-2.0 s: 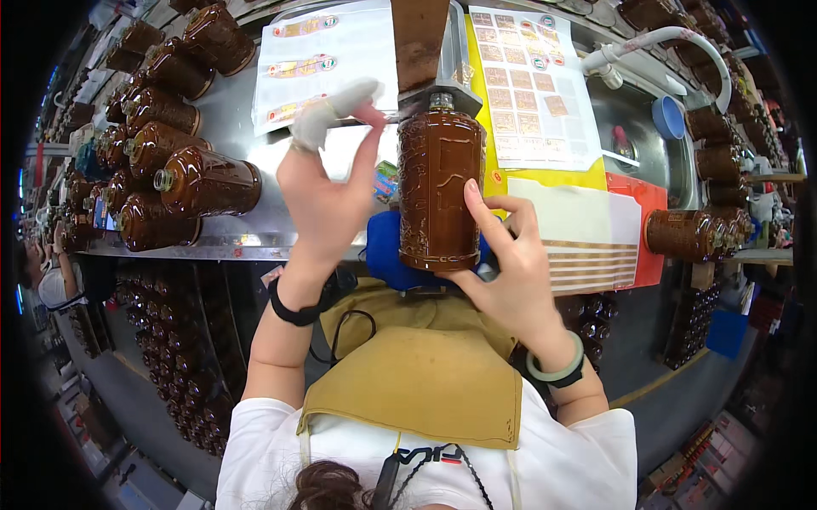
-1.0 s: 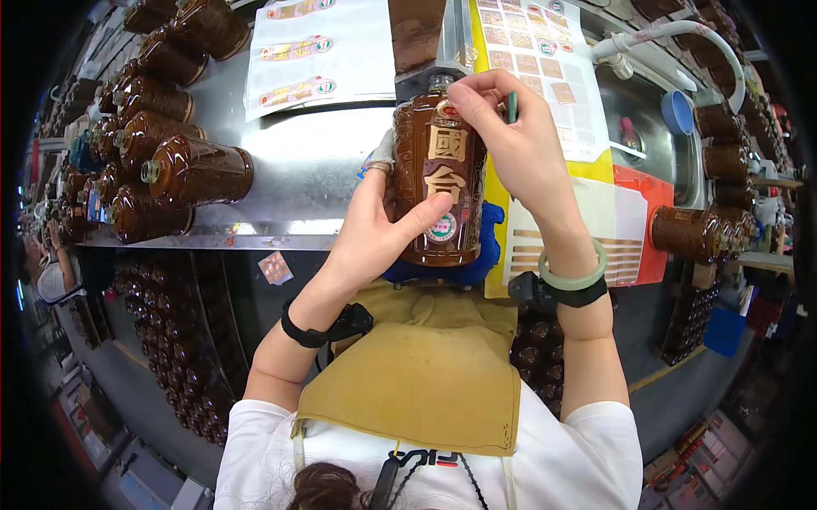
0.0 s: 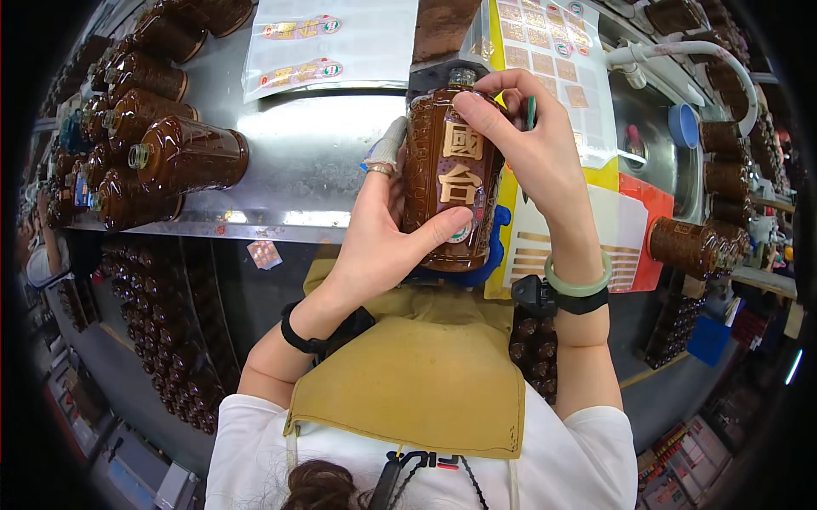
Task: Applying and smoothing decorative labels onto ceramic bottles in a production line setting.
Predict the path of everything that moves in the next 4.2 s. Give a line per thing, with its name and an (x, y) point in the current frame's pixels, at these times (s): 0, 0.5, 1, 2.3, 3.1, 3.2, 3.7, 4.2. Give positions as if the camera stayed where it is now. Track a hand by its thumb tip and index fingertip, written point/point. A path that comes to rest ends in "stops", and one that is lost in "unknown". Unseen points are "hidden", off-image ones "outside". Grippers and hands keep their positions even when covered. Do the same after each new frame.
black squeegee with green edge: (530, 113) (530, 115) (531, 116) (524, 196) stops
left hand: (469, 212)/(421, 132) (466, 202)/(419, 130) (458, 183)/(419, 127) (449, 179)/(415, 119) stops
right hand: (456, 106)/(481, 97) (457, 106)/(480, 95) (458, 105)/(480, 95) (464, 191)/(508, 117) (468, 184)/(508, 117) stops

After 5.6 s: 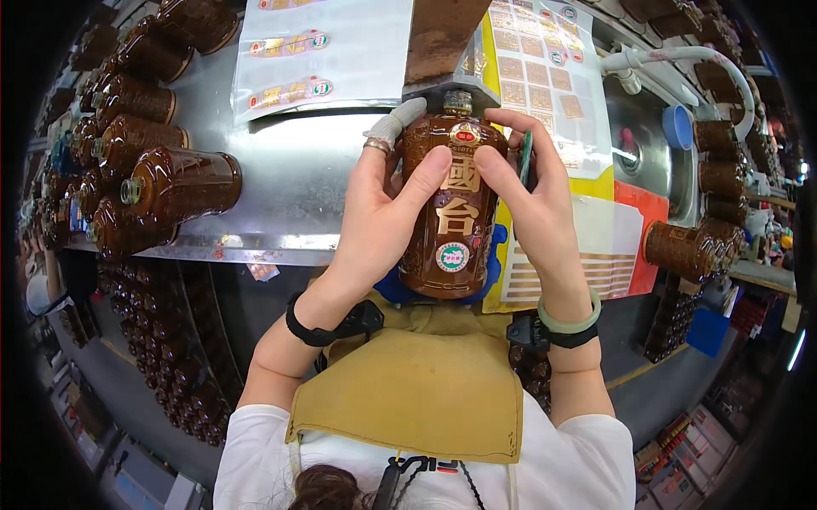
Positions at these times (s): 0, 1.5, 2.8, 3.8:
black squeegee with green edge: (525, 159) (537, 141) (521, 145) (528, 140)
left hand: (446, 152)/(425, 107) (461, 145)/(425, 97) (440, 123)/(426, 91) (454, 165)/(449, 122)
right hand: (475, 156)/(487, 123) (509, 113)/(516, 89) (477, 130)/(491, 119) (501, 119)/(493, 118)

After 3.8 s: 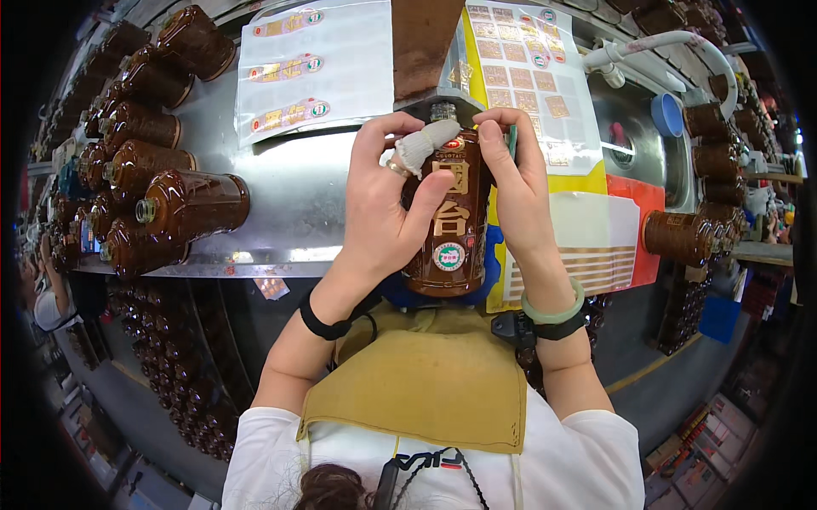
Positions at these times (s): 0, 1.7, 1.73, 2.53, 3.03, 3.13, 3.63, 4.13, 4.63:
black squeegee with green edge: (512, 143) (501, 225) (503, 226) (511, 221) (514, 221) (515, 232) (510, 207) (505, 158) (446, 158)
left hand: (444, 172)/(437, 133) (443, 216)/(391, 139) (446, 217)/(390, 139) (462, 221)/(395, 140) (470, 229)/(399, 140) (473, 231)/(403, 138) (435, 210)/(398, 147) (384, 188)/(388, 146) (317, 196)/(347, 147)
right hand: (484, 126)/(478, 126) (469, 222)/(485, 176) (468, 223)/(486, 175) (490, 216)/(482, 178) (499, 207)/(485, 175) (504, 203)/(489, 172) (452, 220)/(489, 146) (502, 171)/(513, 119) (475, 192)/(465, 184)

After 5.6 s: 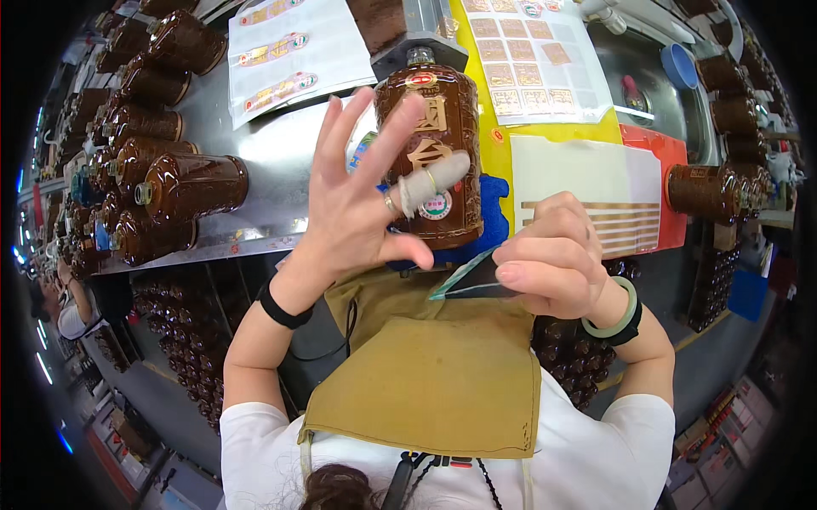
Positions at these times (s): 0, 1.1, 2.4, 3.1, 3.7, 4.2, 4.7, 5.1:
black squeegee with green edge: (479, 278) (503, 98) (459, 138) outside (635, 144) (582, 166) (580, 136) (595, 165)
thin gold strip: (605, 205) (605, 205) (605, 205) (605, 205) (605, 205) (558, 205) (546, 140) (551, 138)
left hand: (443, 274)/(450, 161) (418, 164)/(415, 93) (260, 167)/(331, 115) (423, 150)/(424, 87) (436, 270)/(441, 183) (375, 259)/(385, 177) (325, 273)/(373, 168) (383, 231)/(358, 184)
right hand: (495, 277)/(489, 263) (506, 108)/(508, 75) (466, 148)/(454, 132) outside (598, 108)/(605, 126) (557, 192)/(579, 161) (557, 146)/(562, 127) (563, 152)/(567, 145)

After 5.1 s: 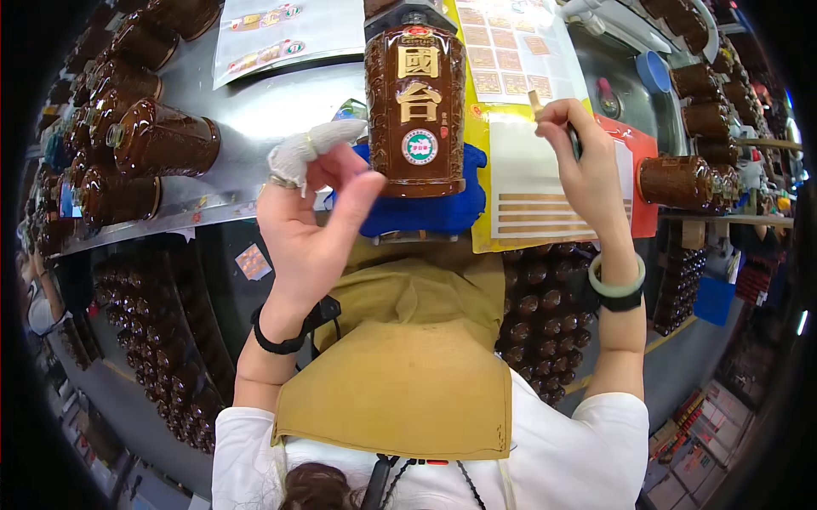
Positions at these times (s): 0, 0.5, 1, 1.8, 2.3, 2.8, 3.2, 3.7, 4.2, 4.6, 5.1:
black squeegee with green edge: (573, 140) (514, 210) (514, 200) (510, 201) (511, 201) (511, 201) (511, 201) (528, 187) (468, 220) (486, 231) (492, 197)
thin gold strip: (535, 102) (424, 199) (420, 190) (417, 192) (420, 196) (417, 191) (417, 191) (427, 194) (416, 194) (414, 191) (368, 189)
left hand: (363, 180)/(342, 128) (388, 202)/(376, 152) (380, 185)/(366, 154) (377, 188)/(365, 153) (378, 188)/(366, 150) (379, 187)/(367, 150) (378, 189)/(366, 150) (383, 191)/(366, 147) (386, 191)/(368, 146) (387, 188)/(373, 155) (380, 185)/(378, 156)
right hand: (542, 127)/(546, 121) (462, 210)/(467, 198) (464, 191)/(483, 193) (463, 191)/(483, 193) unknown

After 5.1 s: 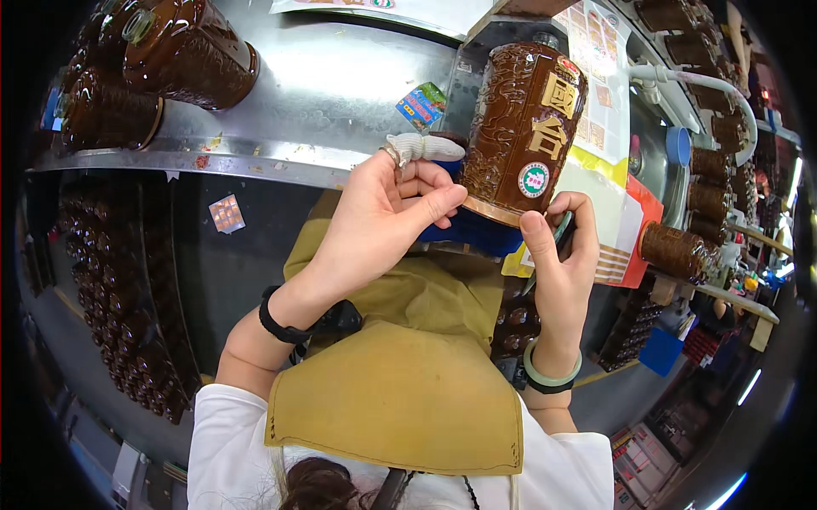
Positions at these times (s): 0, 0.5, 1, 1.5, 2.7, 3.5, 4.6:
right hand: (526, 211)/(550, 215) (524, 211)/(549, 215) (526, 212)/(550, 215) (525, 212)/(550, 214) (526, 213)/(550, 216) (524, 211)/(549, 215) (527, 234)/(556, 209)

